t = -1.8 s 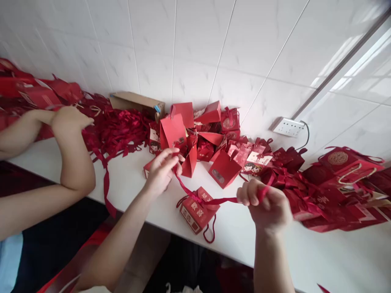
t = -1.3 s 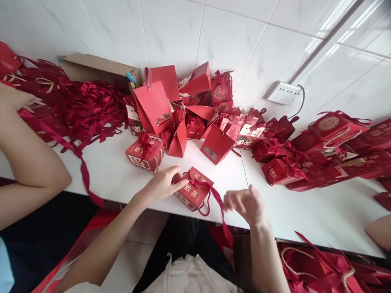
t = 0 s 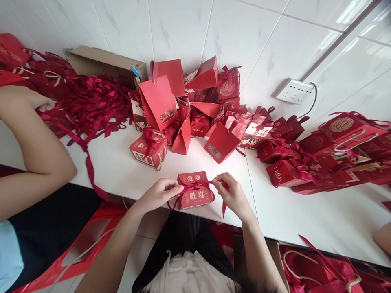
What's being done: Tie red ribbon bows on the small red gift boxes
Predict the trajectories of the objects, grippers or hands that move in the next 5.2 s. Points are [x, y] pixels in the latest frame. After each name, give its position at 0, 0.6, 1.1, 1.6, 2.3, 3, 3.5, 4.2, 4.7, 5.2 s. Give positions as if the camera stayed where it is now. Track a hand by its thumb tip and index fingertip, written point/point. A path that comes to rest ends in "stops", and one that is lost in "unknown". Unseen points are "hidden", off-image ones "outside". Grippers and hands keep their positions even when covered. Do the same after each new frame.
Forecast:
left hand: [185, 186]/[176, 197] [184, 186]/[174, 196] [182, 188]/[172, 196] [179, 192]/[172, 197] [183, 188]/[174, 195] stops
right hand: [214, 180]/[212, 186] [214, 179]/[217, 190] [210, 184]/[215, 196] [209, 187]/[212, 199] [210, 183]/[212, 192] [209, 187]/[212, 194] stops

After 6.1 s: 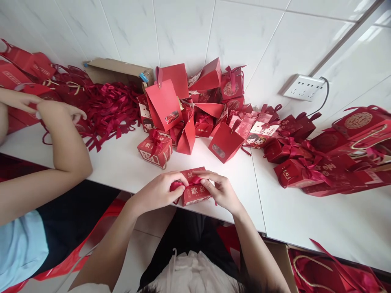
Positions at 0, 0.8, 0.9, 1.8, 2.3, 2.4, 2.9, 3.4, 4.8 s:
left hand: [184, 185]/[187, 188] [193, 170]/[190, 173] [194, 172]/[191, 177] [187, 193]/[187, 179] [184, 186]/[184, 178] [182, 183]/[183, 178] [191, 176]/[196, 181] [188, 172]/[188, 175] [194, 174]/[193, 186]
right hand: [201, 180]/[193, 181] [201, 175]/[192, 176] [201, 176]/[192, 177] [197, 177]/[194, 180] [196, 178]/[193, 177] [196, 177]/[193, 178] [194, 176]/[189, 182] [194, 178]/[191, 176] [204, 178]/[198, 180]

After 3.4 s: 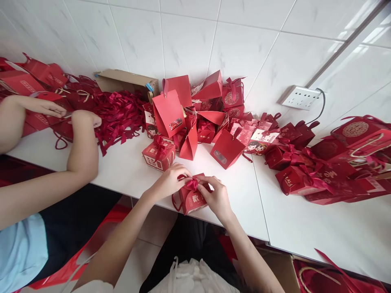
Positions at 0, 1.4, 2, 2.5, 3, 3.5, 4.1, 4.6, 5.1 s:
small red gift box with gold characters: [193, 195] [196, 195] [196, 195] [196, 194] [197, 194] [198, 194] [199, 194] [200, 195] [201, 198]
red satin ribbon: [194, 185] [198, 187] [196, 185] [196, 188] [197, 188] [198, 189] [199, 189] [201, 190] [194, 189]
left hand: [190, 177]/[191, 181] [196, 180]/[196, 192] [193, 179]/[191, 193] [186, 185]/[187, 192] [187, 190]/[186, 195] [186, 190]/[185, 196] [186, 188]/[186, 194] [187, 188]/[185, 195] [187, 191]/[186, 194]
right hand: [197, 183]/[194, 181] [207, 184]/[200, 186] [203, 188]/[201, 189] [220, 189]/[209, 189] [208, 190]/[216, 206] [208, 188]/[214, 200] [213, 190]/[215, 198] [218, 183]/[220, 189] [190, 180]/[191, 183]

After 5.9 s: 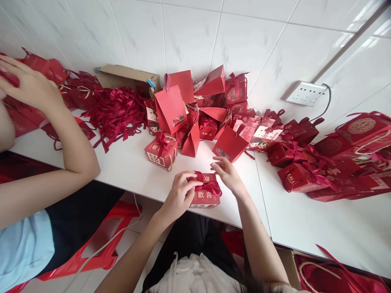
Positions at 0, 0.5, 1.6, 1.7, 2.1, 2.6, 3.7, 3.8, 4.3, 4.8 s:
left hand: [192, 186]/[203, 185] [192, 186]/[204, 186] [193, 190]/[212, 189] [193, 189]/[212, 187] [194, 188]/[211, 183] [193, 185]/[184, 195] [186, 177]/[188, 176] [188, 175]/[190, 169] [174, 174]/[177, 173] [185, 178]/[187, 178]
right hand: [212, 163]/[211, 161] [218, 186]/[223, 190] [204, 168]/[209, 168] [218, 165]/[219, 169] [210, 198]/[217, 197] [214, 189]/[221, 202] [220, 206]/[227, 197] [215, 211]/[225, 200] [227, 190]/[229, 184] [231, 188]/[232, 182]

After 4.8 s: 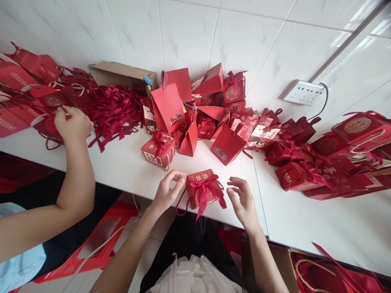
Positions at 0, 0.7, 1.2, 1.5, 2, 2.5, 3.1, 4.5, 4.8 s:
left hand: [182, 178]/[185, 178] [193, 190]/[195, 189] [202, 180]/[200, 184] [201, 178]/[198, 182] [197, 184]/[196, 186] [197, 182]/[195, 185] [185, 177]/[183, 178] [194, 173]/[188, 182] [193, 174]/[187, 183]
right hand: [229, 187]/[230, 181] [201, 206]/[200, 194] [202, 205]/[201, 195] [201, 206]/[201, 195] [201, 206]/[201, 195] [202, 206]/[201, 195] [208, 208]/[209, 198] [214, 172]/[217, 183] [218, 174]/[219, 185]

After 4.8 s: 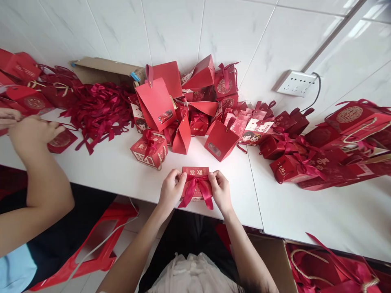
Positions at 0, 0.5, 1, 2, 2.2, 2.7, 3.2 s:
small red gift box with gold characters: [196, 184] [197, 184] [214, 188] outside outside outside outside
red satin ribbon: [196, 181] [197, 180] [219, 193] outside hidden outside outside
left hand: [185, 173]/[179, 182] [186, 174]/[182, 178] [216, 206]/[220, 212] [243, 211]/[263, 214] [243, 210]/[263, 214] [244, 210]/[264, 214] [240, 210]/[263, 215]
right hand: [210, 171]/[212, 182] [203, 207]/[211, 165] [215, 203]/[243, 173] outside unknown

